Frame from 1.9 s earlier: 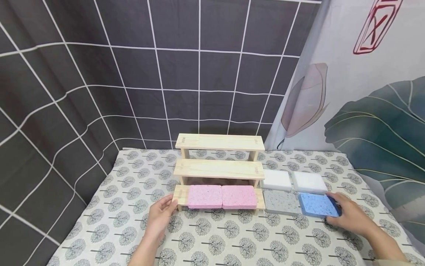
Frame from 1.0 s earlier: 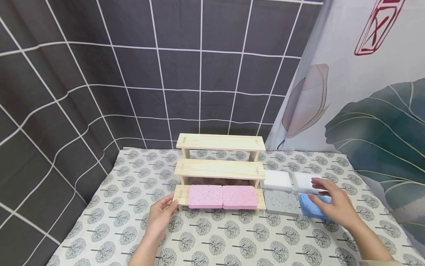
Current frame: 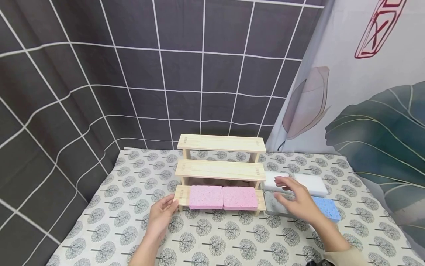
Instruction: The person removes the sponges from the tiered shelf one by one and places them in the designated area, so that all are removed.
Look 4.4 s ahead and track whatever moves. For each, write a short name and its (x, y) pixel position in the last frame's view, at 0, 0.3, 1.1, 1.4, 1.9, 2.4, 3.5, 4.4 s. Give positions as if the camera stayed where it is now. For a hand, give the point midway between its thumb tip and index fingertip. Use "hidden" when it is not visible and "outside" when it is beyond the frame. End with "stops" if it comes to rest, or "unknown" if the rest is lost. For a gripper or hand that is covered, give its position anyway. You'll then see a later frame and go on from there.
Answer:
pink sponge: (240, 198) (240, 198) (240, 198) (240, 198) (240, 199) (240, 199) (261, 204) (287, 218)
right hand: (278, 187) (271, 189) (259, 196) (254, 199) (253, 200) (251, 201) (271, 207) (297, 223)

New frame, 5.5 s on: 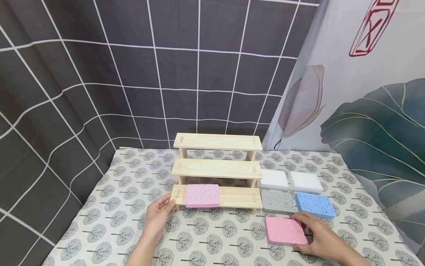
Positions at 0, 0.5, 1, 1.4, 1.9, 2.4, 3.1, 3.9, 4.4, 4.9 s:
right hand: (294, 234) (294, 222) (284, 201) (273, 195) (255, 191) (244, 190) (228, 194) (216, 196) (214, 196) (216, 200)

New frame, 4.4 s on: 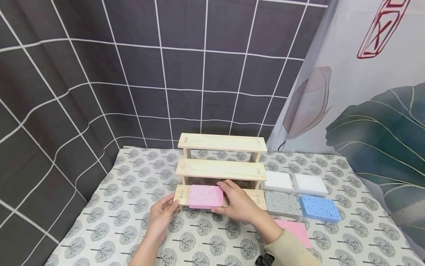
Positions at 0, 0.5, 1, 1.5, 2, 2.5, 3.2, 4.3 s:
pink sponge: (206, 197) (208, 198) (218, 197) (234, 197) (244, 197) (256, 198) (275, 203) (305, 216)
right hand: (217, 198) (220, 201) (230, 200) (246, 199) (255, 199) (267, 203) (287, 207) (316, 221)

